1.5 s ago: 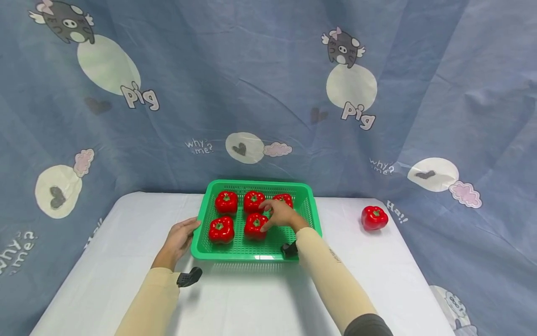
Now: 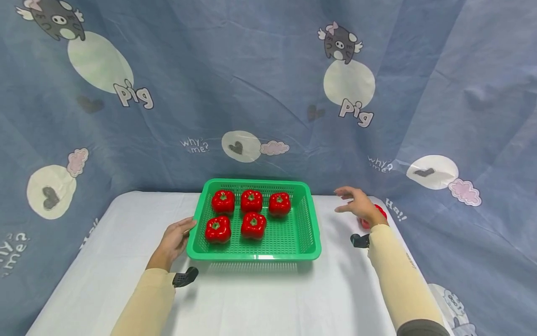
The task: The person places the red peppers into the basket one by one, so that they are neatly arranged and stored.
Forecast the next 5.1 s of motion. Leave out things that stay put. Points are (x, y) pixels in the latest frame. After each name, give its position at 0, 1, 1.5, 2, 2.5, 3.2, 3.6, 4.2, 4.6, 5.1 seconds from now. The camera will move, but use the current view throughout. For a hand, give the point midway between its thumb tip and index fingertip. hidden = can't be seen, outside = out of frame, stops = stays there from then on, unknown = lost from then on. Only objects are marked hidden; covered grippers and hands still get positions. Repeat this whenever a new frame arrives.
red bell pepper: (373, 217) (373, 217) (371, 216) (370, 219) (366, 221) (354, 221) (349, 221) (340, 217) (336, 215) (326, 212)
right hand: (327, 201) (360, 212) (360, 215) (358, 217) (354, 218) (343, 215) (338, 215) (329, 212) (325, 210) (314, 208)

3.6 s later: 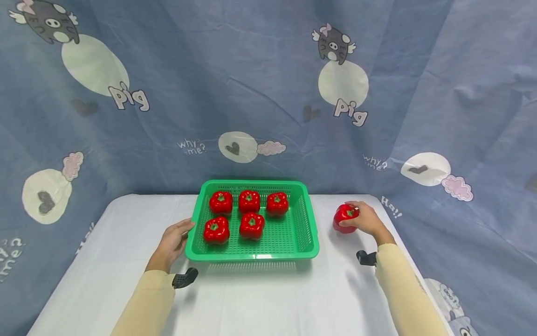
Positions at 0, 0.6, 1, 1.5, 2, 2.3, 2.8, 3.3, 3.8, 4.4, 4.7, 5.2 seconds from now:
red bell pepper: (347, 218) (337, 216) (333, 213) (324, 211) (313, 210) (305, 211) (298, 213) (290, 217) (287, 221) (285, 224) stops
right hand: (335, 213) (326, 211) (322, 209) (312, 207) (300, 207) (292, 209) (283, 209) (276, 214) (273, 218) (272, 222) stops

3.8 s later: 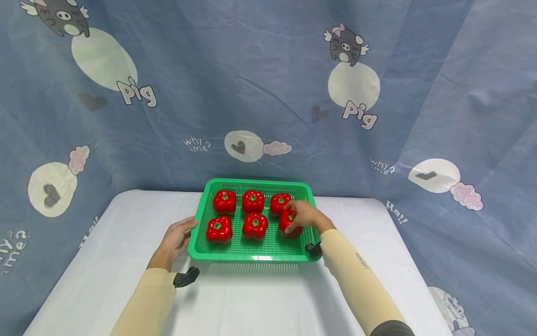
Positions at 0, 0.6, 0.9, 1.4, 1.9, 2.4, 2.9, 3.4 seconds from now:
right hand: (277, 219) (276, 223) (275, 223) (275, 224) (276, 225) (282, 222) (298, 221) (315, 221)

